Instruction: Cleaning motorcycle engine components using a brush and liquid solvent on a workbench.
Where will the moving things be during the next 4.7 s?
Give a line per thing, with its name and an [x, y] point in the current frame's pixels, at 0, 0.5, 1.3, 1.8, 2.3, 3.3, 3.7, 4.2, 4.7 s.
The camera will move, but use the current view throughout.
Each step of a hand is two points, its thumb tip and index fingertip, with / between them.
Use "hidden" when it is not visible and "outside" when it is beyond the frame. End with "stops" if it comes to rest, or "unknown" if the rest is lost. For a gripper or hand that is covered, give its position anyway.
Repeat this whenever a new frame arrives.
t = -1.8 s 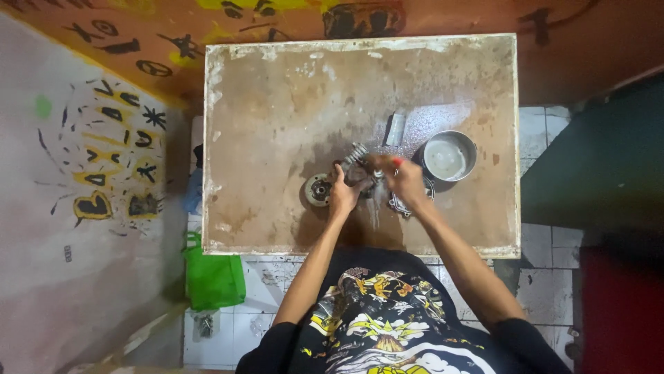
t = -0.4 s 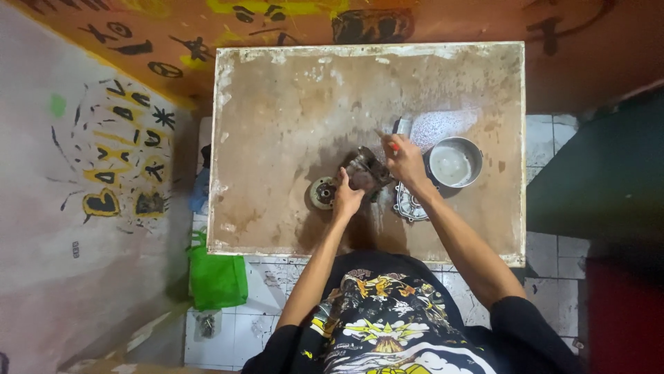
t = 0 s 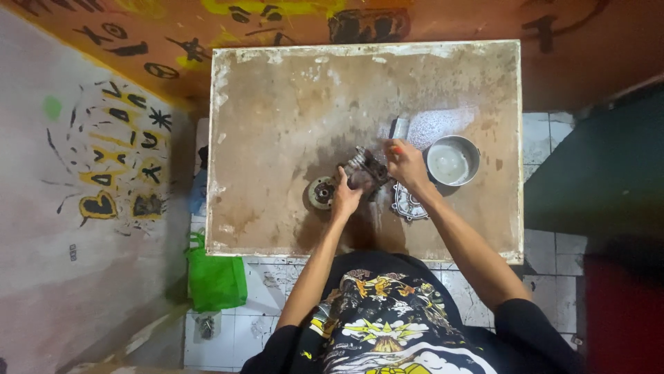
paintbrush with red-tipped wooden handle: [390, 148] [385, 146] [379, 152] [377, 153] [374, 165] [350, 174] [356, 178] [364, 180] [378, 160]
left hand: [369, 183]/[337, 164] [361, 185]/[336, 163] [368, 183]/[338, 164] [369, 182]/[336, 162] [367, 183]/[333, 165] [364, 182]/[355, 166] [361, 180]/[341, 165] [363, 184]/[333, 166] [368, 184]/[334, 165]
right hand: [388, 161]/[381, 151] [386, 156]/[377, 141] [375, 157]/[372, 156] [385, 161]/[379, 147] [383, 168]/[377, 163] [346, 176]/[346, 173] [367, 182]/[354, 175] [368, 183]/[366, 186] [382, 166]/[379, 169]

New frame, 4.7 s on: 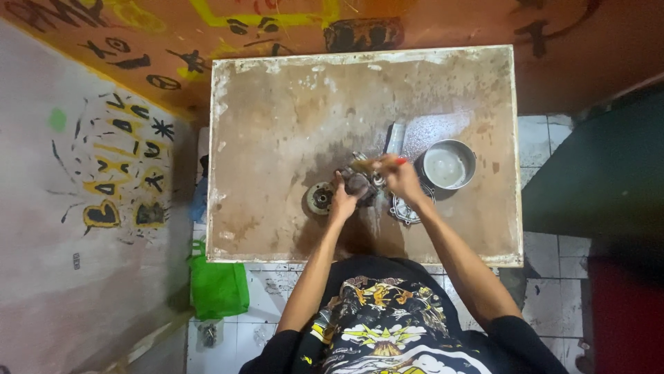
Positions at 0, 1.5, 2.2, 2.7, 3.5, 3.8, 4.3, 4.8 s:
paintbrush with red-tipped wooden handle: [377, 164] [385, 148] [391, 147] [376, 160] [361, 169] [360, 179] [361, 178] [379, 159]
left hand: [368, 188]/[334, 171] [366, 185]/[334, 167] [365, 186]/[334, 169] [365, 188]/[335, 168] [367, 189]/[342, 167] [366, 188]/[351, 172] [369, 187]/[339, 167] [372, 184]/[341, 166]
right hand: [381, 170]/[377, 173] [390, 152]/[385, 158] [389, 148]/[387, 149] [383, 156]/[378, 160] [361, 176]/[359, 173] [366, 186]/[356, 168] [364, 183]/[362, 182] [378, 165]/[377, 166]

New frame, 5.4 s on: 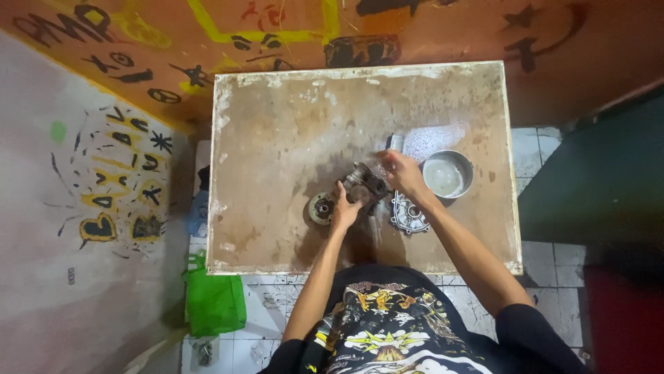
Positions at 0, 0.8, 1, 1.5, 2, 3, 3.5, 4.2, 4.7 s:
paintbrush with red-tipped wooden handle: [384, 161] [375, 174] [380, 174] [372, 176] [368, 179] [372, 182] [372, 176] [395, 159] [398, 160]
right hand: [384, 168]/[376, 160] [377, 179]/[370, 177] [386, 178]/[377, 165] [379, 186]/[371, 173] [375, 189]/[367, 174] [381, 187]/[370, 176] [373, 178]/[368, 172] [393, 157]/[394, 162] [403, 154]/[402, 156]

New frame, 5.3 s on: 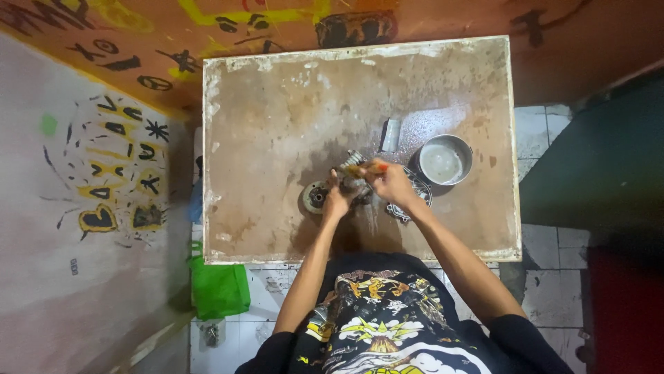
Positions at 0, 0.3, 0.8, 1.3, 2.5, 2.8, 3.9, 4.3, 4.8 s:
paintbrush with red-tipped wooden handle: [365, 169] [388, 153] [387, 158] [401, 169] [411, 170] [412, 170] [404, 175] [414, 172] [414, 172]
finned metal cylinder head: [354, 180] [356, 176] [356, 173] [360, 181] [362, 162] [363, 163] [366, 181] [358, 166] [362, 173]
left hand: [360, 188]/[330, 167] [363, 188]/[330, 168] [363, 186]/[354, 165] [383, 190]/[361, 154] [377, 167]/[348, 146] [381, 184]/[347, 161] [371, 175]/[358, 178] [367, 179]/[363, 173] [360, 188]/[366, 182]
right hand: [366, 176]/[361, 170] [385, 152]/[386, 149] [388, 157]/[388, 153] [402, 168]/[403, 169] [413, 168]/[413, 167] [411, 168]/[411, 167] [405, 173]/[405, 171] [416, 169]/[416, 168] [416, 171]/[416, 169]

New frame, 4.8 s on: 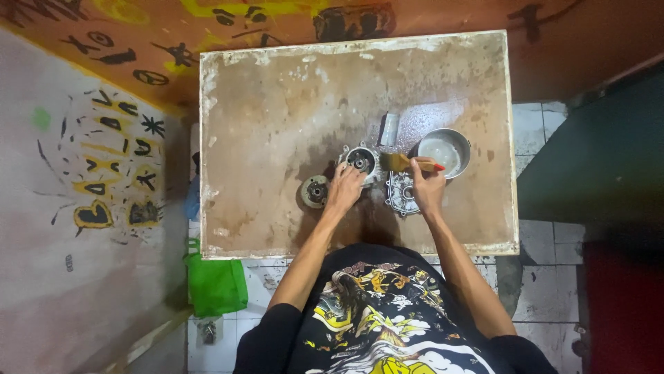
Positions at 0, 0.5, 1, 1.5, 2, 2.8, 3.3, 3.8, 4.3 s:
paintbrush with red-tipped wooden handle: [412, 163] [453, 157] [446, 165] [455, 159] [386, 159] [383, 158] [369, 167] [381, 156] [366, 168]
left hand: [358, 181]/[364, 175] [360, 176]/[334, 155] [360, 176]/[335, 156] [364, 179]/[336, 156] stops
right hand: [414, 161]/[414, 160] [453, 156]/[454, 152] [443, 159]/[447, 164] [463, 157]/[461, 160] [386, 158]/[385, 160] [385, 156]/[384, 160] [369, 160]/[370, 164] [379, 153]/[379, 158] [365, 166]/[366, 166]

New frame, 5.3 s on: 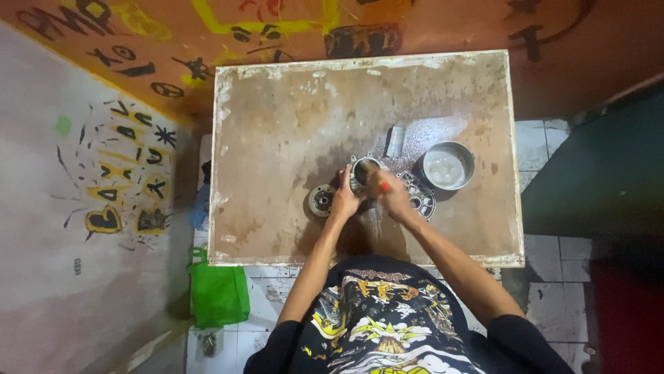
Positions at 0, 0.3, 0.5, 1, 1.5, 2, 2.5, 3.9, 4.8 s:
paintbrush with red-tipped wooden handle: [377, 182] [387, 169] [373, 177] [388, 162] [378, 172] [373, 177] [387, 166] [369, 181] [379, 175]
right hand: [380, 179]/[377, 175] [383, 167]/[383, 167] [372, 186]/[366, 178] [391, 169]/[386, 170] [376, 171]/[373, 167] [370, 185]/[364, 170] [393, 177]/[381, 175] [366, 187]/[364, 176] [380, 178]/[374, 175]

